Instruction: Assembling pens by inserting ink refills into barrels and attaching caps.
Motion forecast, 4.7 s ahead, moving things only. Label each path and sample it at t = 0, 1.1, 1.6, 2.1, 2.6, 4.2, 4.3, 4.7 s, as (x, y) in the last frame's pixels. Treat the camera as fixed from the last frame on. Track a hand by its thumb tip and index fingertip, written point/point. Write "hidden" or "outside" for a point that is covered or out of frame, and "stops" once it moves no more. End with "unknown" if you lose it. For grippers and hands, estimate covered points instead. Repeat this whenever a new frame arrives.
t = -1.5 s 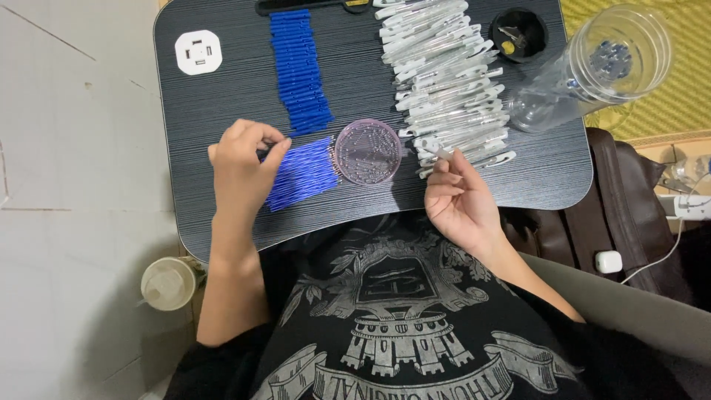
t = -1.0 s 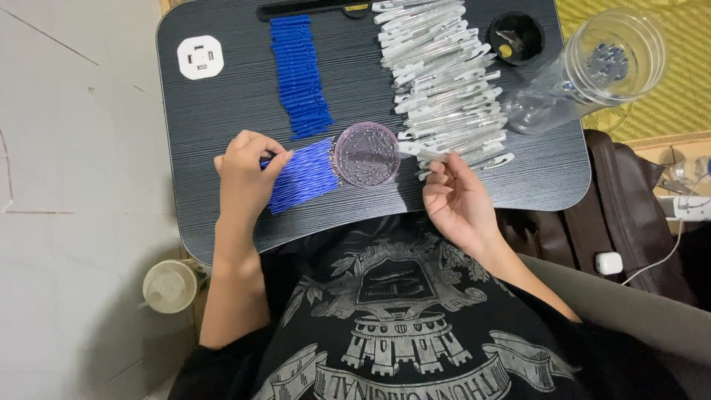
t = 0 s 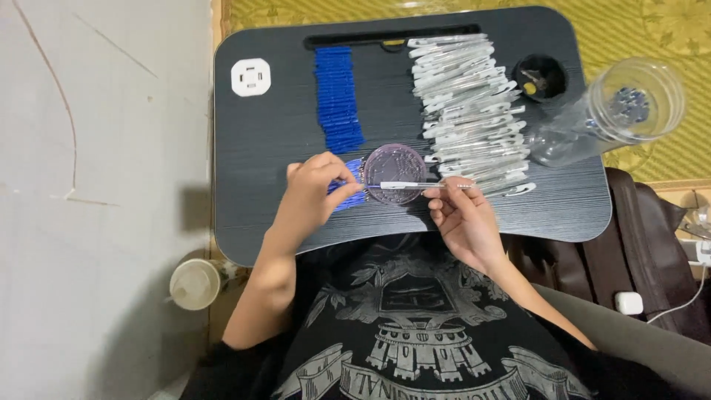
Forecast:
clear pen barrel with white clip: (424, 186) (460, 190) (455, 188) (443, 179) (440, 185) (407, 207) (406, 207) (450, 209)
thin blue ink refill: (367, 186) (462, 191) (459, 190) (454, 183) (452, 187) (421, 212) (420, 212) (465, 211)
blue pen cap plunger: hidden (334, 156) (320, 159) (363, 162) (380, 177) (381, 195) (381, 195) (395, 198)
left hand: (360, 188)/(354, 190) (338, 156)/(331, 152) (327, 158)/(319, 156) (347, 170)/(348, 166) (357, 185)/(363, 178) (358, 173)/(373, 165) (360, 173)/(373, 162) (355, 175)/(369, 160)
right hand: (454, 183)/(448, 181) (484, 188)/(477, 197) (477, 186)/(469, 193) (473, 185)/(469, 185) (471, 186)/(468, 184) (443, 209)/(436, 238) (441, 209)/(435, 238) (482, 214)/(490, 211)

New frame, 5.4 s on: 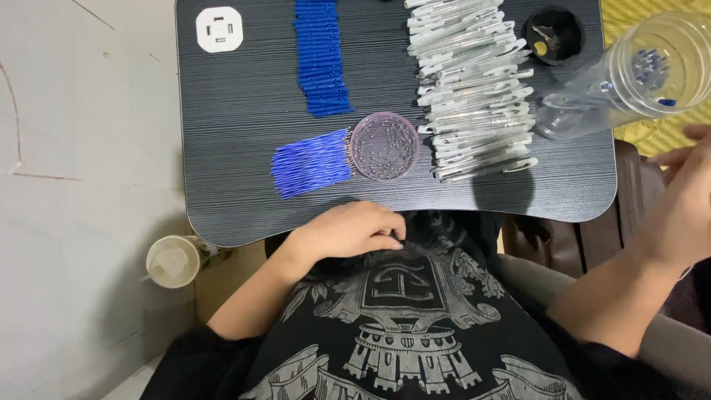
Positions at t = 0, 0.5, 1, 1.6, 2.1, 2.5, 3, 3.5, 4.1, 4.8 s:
clear pen barrel with white clip: (489, 171) (495, 176) (511, 181) (472, 164) (471, 162) (454, 170) (442, 175) (437, 174) (485, 155) (484, 160)
left hand: (393, 246)/(395, 236) (406, 230)/(413, 224) (385, 156)/(382, 153) (389, 155)/(390, 150) (401, 165)/(402, 164) (407, 179)/(404, 162) (396, 159)/(392, 156) (384, 149)/(385, 156) (340, 135)/(339, 138) (313, 136)/(310, 144)
right hand: outside/(683, 132) (496, 191)/(493, 177) (506, 168)/(505, 177) (485, 158)/(476, 158) (488, 156)/(478, 156) (474, 164)/(466, 165) (462, 174)/(450, 163) (456, 179)/(446, 166) (505, 160)/(488, 160) (510, 161)/(501, 168)

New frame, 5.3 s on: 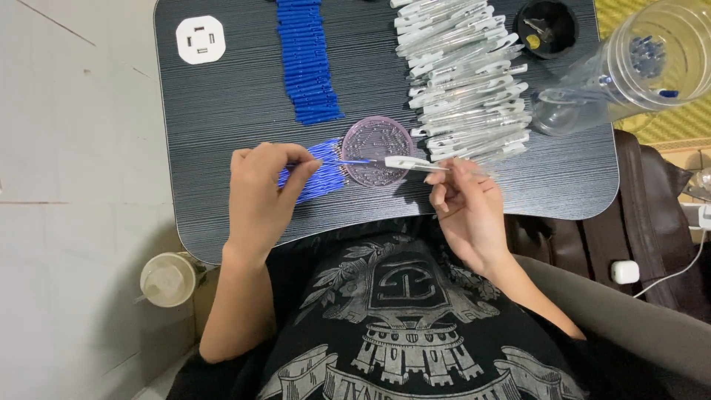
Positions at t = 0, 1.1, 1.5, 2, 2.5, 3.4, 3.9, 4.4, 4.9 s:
clear pen barrel with white clip: (437, 168) (429, 172) (434, 167) (438, 164) (436, 166) (435, 172) (432, 177) (435, 182) (434, 207)
thin blue ink refill: (339, 162) (403, 168) (438, 170) (444, 166) (441, 168) (445, 173) (443, 178) (446, 183) (454, 213)
blue pen cap plunger: hidden hidden hidden (297, 111) (314, 122) (361, 166) (363, 175) (390, 182) (395, 193)
left hand: (319, 164)/(315, 164) (336, 159)/(327, 138) (315, 111)/(306, 109) (305, 105)/(298, 107) (322, 124)/(315, 117) (351, 169)/(352, 162) (361, 176)/(356, 174) (370, 184)/(373, 179) (359, 170)/(363, 192)
right hand: (457, 163)/(444, 163) (451, 168)/(435, 167) (459, 166)/(444, 163) (464, 161)/(449, 161) (462, 163)/(447, 162) (456, 168)/(445, 167) (447, 174)/(437, 174) (454, 172)/(438, 177) (432, 214)/(427, 204)

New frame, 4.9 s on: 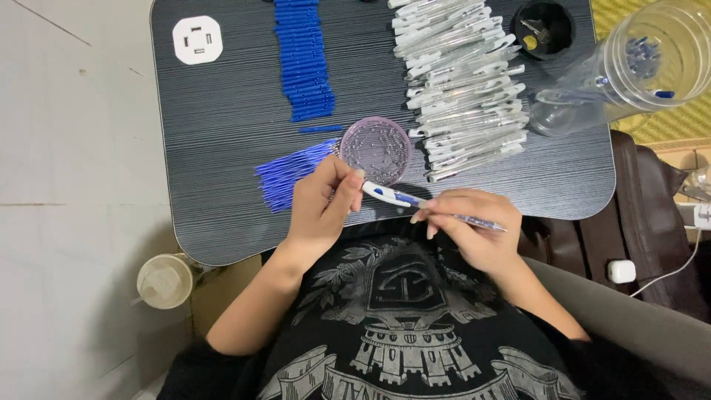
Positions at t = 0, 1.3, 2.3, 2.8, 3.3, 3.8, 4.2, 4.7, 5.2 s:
clear pen barrel with white clip: (433, 209) (631, 100) hidden hidden hidden hidden hidden hidden hidden
clear pen barrel with white clip: (472, 167) (472, 167) (474, 170) (483, 182) (489, 181) (433, 199) (421, 205) (475, 191) (469, 193)
left hand: (358, 172)/(362, 194) (329, 183)/(339, 179) (357, 183)/(360, 181) (386, 174)/(378, 173) (390, 189)/(386, 186) (380, 197)/(383, 191) (397, 228)/(389, 188) (292, 160)/(285, 160) (294, 160)/(284, 162)
right hand: (431, 216)/(426, 206) outside/(709, 123) (477, 174)/(474, 165) (494, 174)/(493, 173) (504, 173)/(500, 170) (437, 193)/(421, 185) (420, 204)/(414, 194) (458, 188)/(464, 181) (452, 191)/(456, 185)

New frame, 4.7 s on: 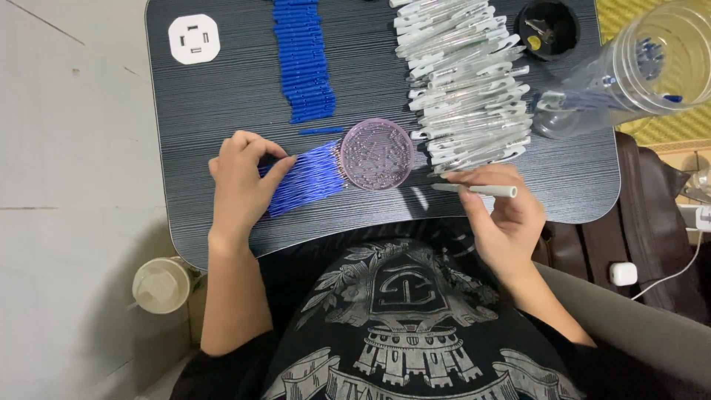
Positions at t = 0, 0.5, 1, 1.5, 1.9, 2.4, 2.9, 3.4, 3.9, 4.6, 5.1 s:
clear pen barrel with white clip: (475, 190) (469, 192) (434, 178) (406, 195) (436, 185) (433, 169) (417, 187) (434, 201) (418, 212) (416, 221) (506, 165)
thin blue ink refill: (300, 154) (301, 155) (333, 175) (359, 202) (394, 188) (435, 171) hidden hidden hidden hidden hidden
blue pen cap plunger: (321, 130) (321, 130) (321, 130) (321, 130) (321, 132) (354, 158) (374, 187) (391, 199) (396, 210) (400, 219) (517, 162)
left hand: (293, 160)/(286, 160) (295, 160)/(286, 162) (322, 179)/(315, 183) (372, 211)/(359, 199) (318, 134)/(312, 129) (340, 166)/(343, 157) (362, 188)/(363, 185) (368, 201)/(380, 196) (393, 203)/(372, 207) (393, 217)/(376, 225) (360, 223)/(365, 219)
right hand: (458, 187)/(464, 180) (452, 191)/(456, 184) (434, 171)/(430, 166) (405, 185)/(398, 184) (424, 187)/(426, 180) (434, 174)/(434, 159) (415, 186)/(402, 172) (430, 198)/(422, 188) (416, 216)/(407, 198) (420, 212)/(406, 209) unknown

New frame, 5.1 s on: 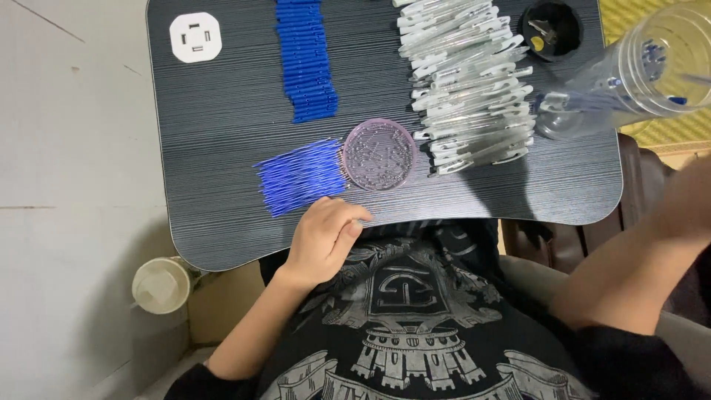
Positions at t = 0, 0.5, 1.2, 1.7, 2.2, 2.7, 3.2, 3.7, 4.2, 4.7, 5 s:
clear pen barrel with white clip: (506, 165) (615, 96) stops
blue pen cap plunger: (518, 161) (669, 87) stops
clear pen barrel with white clip: (480, 160) (480, 160) (480, 160) (480, 160) (480, 160) (480, 160) (480, 160) (480, 160) (480, 160) (490, 165) (496, 161)
left hand: (361, 223)/(366, 219) (289, 221)/(299, 212) (253, 202)/(248, 179) (260, 201)/(252, 179) (261, 205)/(258, 183) (262, 202)/(257, 184) (262, 201)/(256, 184) (249, 205)/(250, 180) (240, 169)/(244, 145) (391, 158)/(386, 153) (386, 161)/(381, 156)

